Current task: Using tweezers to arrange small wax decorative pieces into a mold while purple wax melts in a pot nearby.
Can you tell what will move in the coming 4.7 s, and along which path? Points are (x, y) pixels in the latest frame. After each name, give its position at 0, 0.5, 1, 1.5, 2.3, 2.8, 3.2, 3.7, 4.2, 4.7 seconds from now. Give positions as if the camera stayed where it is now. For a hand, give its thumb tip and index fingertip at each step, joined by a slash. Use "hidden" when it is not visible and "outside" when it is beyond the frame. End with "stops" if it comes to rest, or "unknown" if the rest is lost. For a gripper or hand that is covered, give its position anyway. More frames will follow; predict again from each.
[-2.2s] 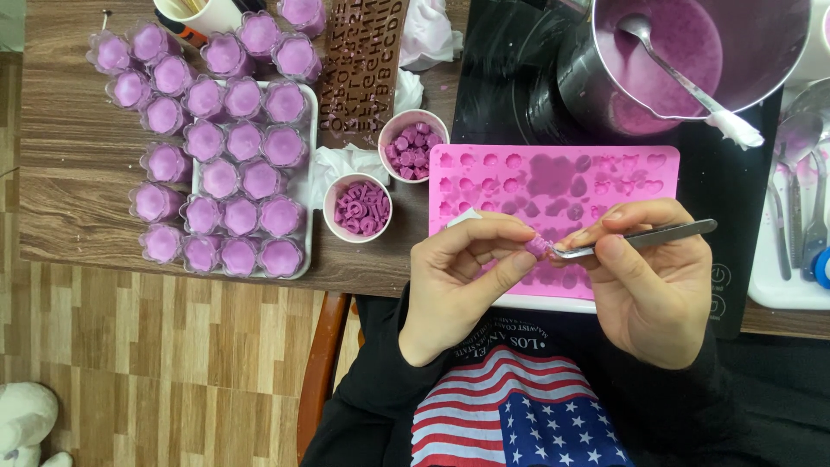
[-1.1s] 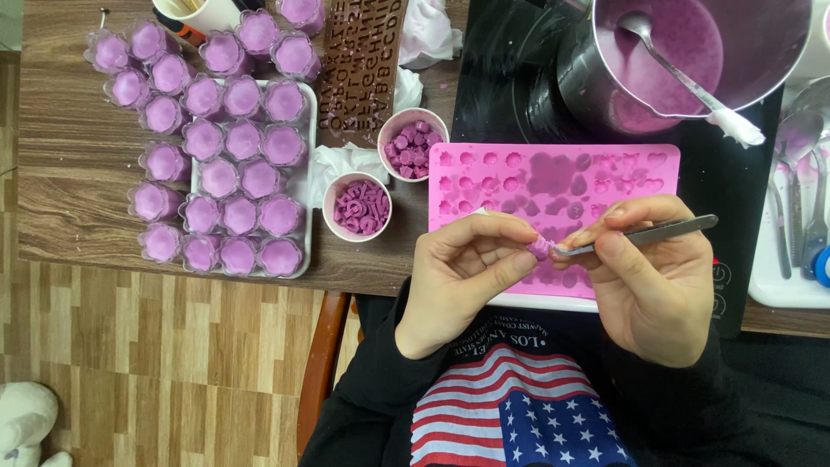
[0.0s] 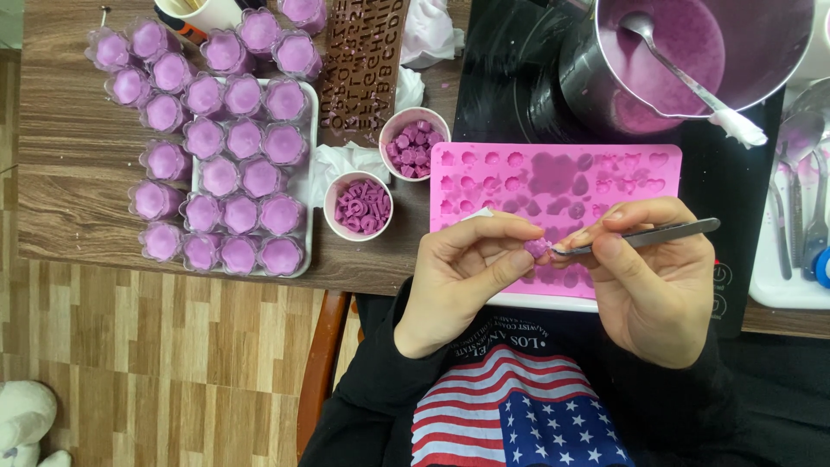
metal tweezers: (639, 239) (641, 238) (634, 236) (623, 238) (629, 230) (574, 257) (532, 278) (539, 279) (533, 283) (565, 273)
pink silicone mold: (555, 221) (555, 221) (555, 221) (555, 221) (566, 226) (566, 222) (574, 222) (578, 220) (579, 221) (565, 215)
small purple wax piece: (538, 248) (536, 240) (516, 244) (398, 152) hidden hidden hidden hidden hidden hidden
left hand: (526, 261)/(535, 232) (528, 264)/(524, 227) (512, 261)/(505, 228) (402, 162)/(389, 139) (463, 242)/(449, 213) (460, 254)/(445, 201) (469, 252)/(443, 195) (472, 251)/(428, 203) (470, 252)/(426, 205) (465, 237)/(440, 206)
right hand: (611, 238)/(610, 227) (609, 235)/(614, 225) (596, 234)/(605, 224) (589, 244)/(595, 230) (590, 233)/(595, 211) (535, 252)/(521, 239) (496, 267)/(490, 233) (499, 260)/(493, 230) (496, 260)/(491, 232) (517, 255)/(522, 229)

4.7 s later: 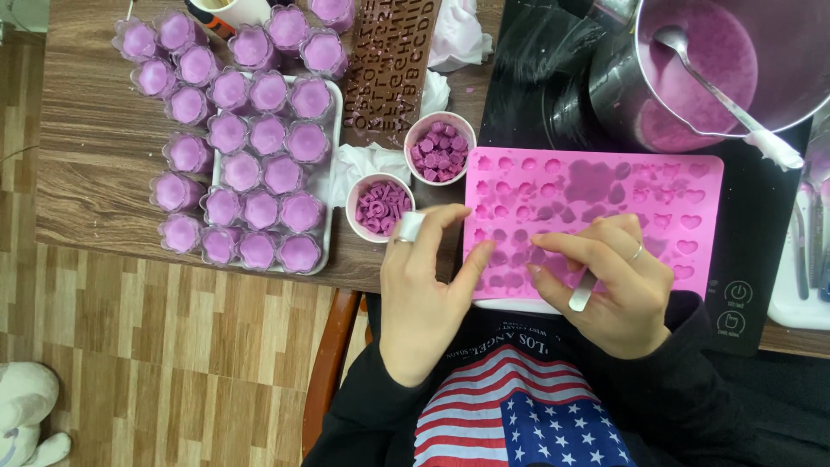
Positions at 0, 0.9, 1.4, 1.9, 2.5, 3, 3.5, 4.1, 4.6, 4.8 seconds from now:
metal tweezers: (586, 284) (643, 269) (679, 260) (649, 255) (634, 246) (646, 251) (638, 246) (642, 243) (658, 246) (659, 246)
small purple wax piece: hidden (540, 259) (540, 257) (549, 259) (557, 265) (553, 258) (556, 262) (553, 263) (540, 255) (534, 254)
left hand: (488, 243)/(465, 211) (535, 272)/(540, 249) (533, 273)/(537, 243) (539, 274)/(540, 246) (545, 278)/(549, 253) (541, 275)/(536, 235) (544, 276)/(538, 244) (545, 280)/(539, 237) (536, 275)/(546, 240) (533, 276)/(535, 238)
right hand: (536, 263)/(545, 238) (632, 256)/(602, 235) (692, 257)/(652, 253) (622, 257)/(622, 246) (623, 247)/(614, 233) (624, 252)/(621, 237) (625, 243)/(619, 230) (626, 240)/(623, 227) (636, 242)/(634, 231) (638, 241)/(637, 230)

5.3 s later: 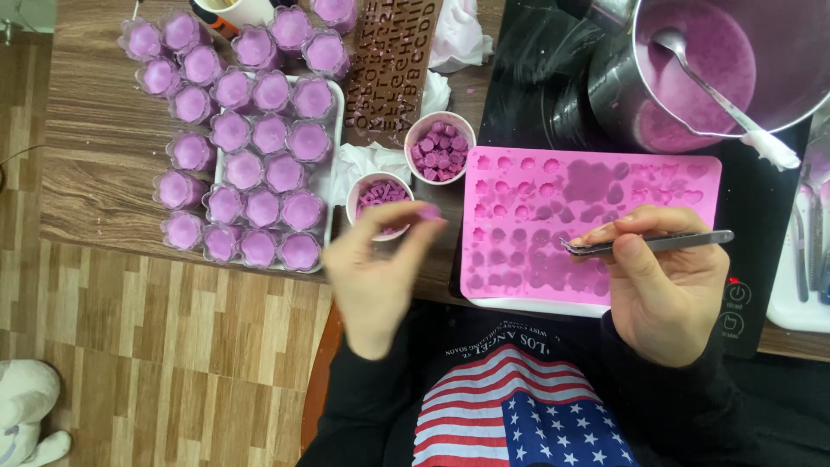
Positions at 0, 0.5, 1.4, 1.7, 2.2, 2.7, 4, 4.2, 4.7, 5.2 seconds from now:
metal tweezers: (651, 244) (636, 246) (656, 240) (652, 240) (648, 240) (621, 240) (574, 270) (569, 272) (642, 242) (622, 249)
small purple wax piece: (429, 213) hidden hidden (399, 188) (446, 177) hidden hidden hidden hidden hidden
small purple wax piece: hidden hidden hidden hidden hidden hidden (515, 230) (513, 231) (585, 233) (568, 240)
left hand: (435, 225)/(424, 205) (377, 214)/(368, 201) (394, 219)/(387, 209) (405, 196)/(399, 180) (449, 191)/(440, 176) (489, 248)/(476, 243) (501, 241)/(496, 228) (497, 240)/(491, 227) (507, 234)/(489, 201) (563, 255)/(572, 217)
right hand: (624, 240)/(626, 233) (614, 242)/(614, 233) (632, 235)/(633, 234) (629, 235)/(630, 235) (623, 238)/(624, 228) (591, 240)/(587, 222) (529, 258)/(537, 226) (529, 251)/(537, 228) (585, 241)/(579, 230) (588, 246)/(566, 233)

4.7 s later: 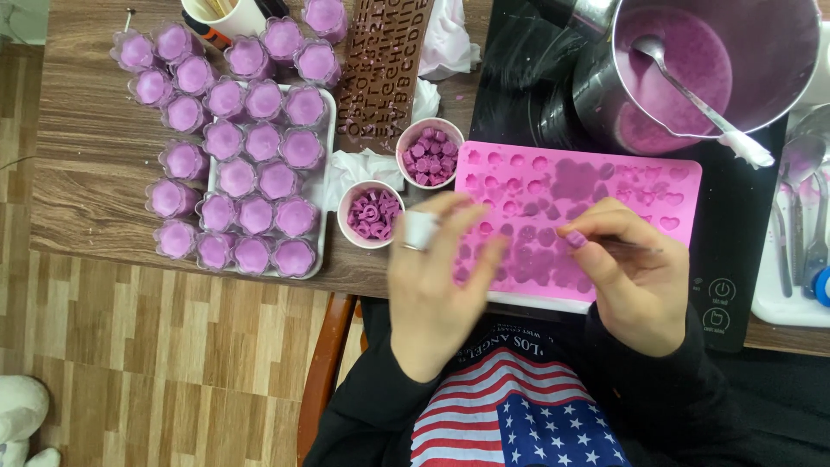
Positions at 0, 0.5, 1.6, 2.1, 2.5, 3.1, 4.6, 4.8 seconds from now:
metal tweezers: (629, 246) (611, 253) (582, 230) (604, 234) (632, 233) (671, 231) (533, 302) (529, 303)
pink silicone mold: (575, 226) (575, 226) (575, 226) (575, 226) (577, 221) (542, 229) (552, 227) (552, 227)
small purple wax piece: (575, 239) (558, 245) (444, 180) hidden hidden hidden hidden hidden
left hand: (499, 240)/(481, 208) (553, 260)/(561, 223) (442, 196)/(439, 168) (421, 184)/(411, 159) (468, 239)/(448, 239) (447, 251)/(436, 253) (458, 244)/(435, 210) (460, 242)/(422, 211)
right hand: (575, 246)/(568, 235) (578, 251)/(557, 238) (542, 246)/(529, 233) (577, 236)/(552, 241) unknown

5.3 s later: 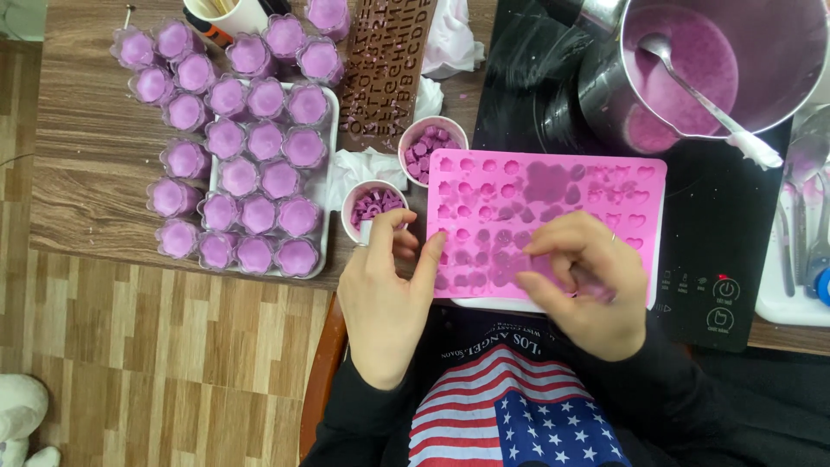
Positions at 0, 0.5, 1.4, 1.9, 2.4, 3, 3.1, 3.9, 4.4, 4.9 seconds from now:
metal tweezers: (590, 285) (604, 261) (646, 242) (616, 247) (609, 246) (623, 249) (635, 259) (630, 245) (627, 243) (637, 242)
small purple wax piece: (525, 263) (546, 259) (534, 251) (537, 254) (542, 255) (540, 257) (537, 253) (545, 253) (547, 250) (558, 247)
left hand: (437, 237)/(411, 219) (536, 270)/(546, 235) (527, 264)/(528, 236) (528, 263)/(528, 237) (538, 267)/(537, 239) (540, 268)/(527, 240) (538, 267)/(526, 238) (540, 266)/(531, 241) (547, 268)/(535, 233) (510, 252)/(523, 232)
right hand: (524, 276)/(532, 249) (553, 262)/(538, 249) (618, 238)/(609, 223) (597, 252)/(595, 230) (600, 250)/(599, 235) (602, 254)/(605, 232) (591, 258)/(599, 245) (612, 250)/(607, 237) (610, 247)/(606, 234) (619, 244)/(620, 232)

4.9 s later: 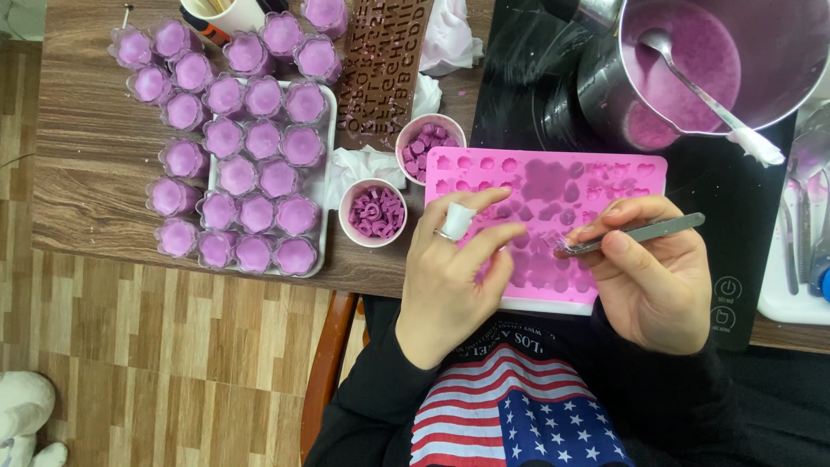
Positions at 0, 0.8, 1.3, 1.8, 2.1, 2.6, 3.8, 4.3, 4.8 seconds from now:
metal tweezers: (633, 236) (615, 238) (631, 237) (619, 243) (624, 241) (620, 249) (593, 249) (589, 244) (607, 241)
small purple wax piece: (554, 243) (544, 255) (550, 245) (536, 260) (535, 261) (530, 256) (453, 224) hidden hidden
left hand: (504, 248)/(517, 227) (523, 260)/(521, 244) (491, 247)/(518, 226) (535, 274)/(527, 243) (539, 281)/(514, 247) (532, 270)/(517, 241) (448, 234)/(438, 201) (418, 169)/(421, 142) (421, 195)/(416, 183)
right hand: (615, 239)/(616, 226) (603, 244)/(594, 224) (612, 239)/(610, 224) (596, 251)/(594, 230) (595, 249)/(597, 228) (581, 258)/(588, 237) (555, 255)/(563, 232) (557, 250)/(561, 226) (571, 245)/(578, 221)

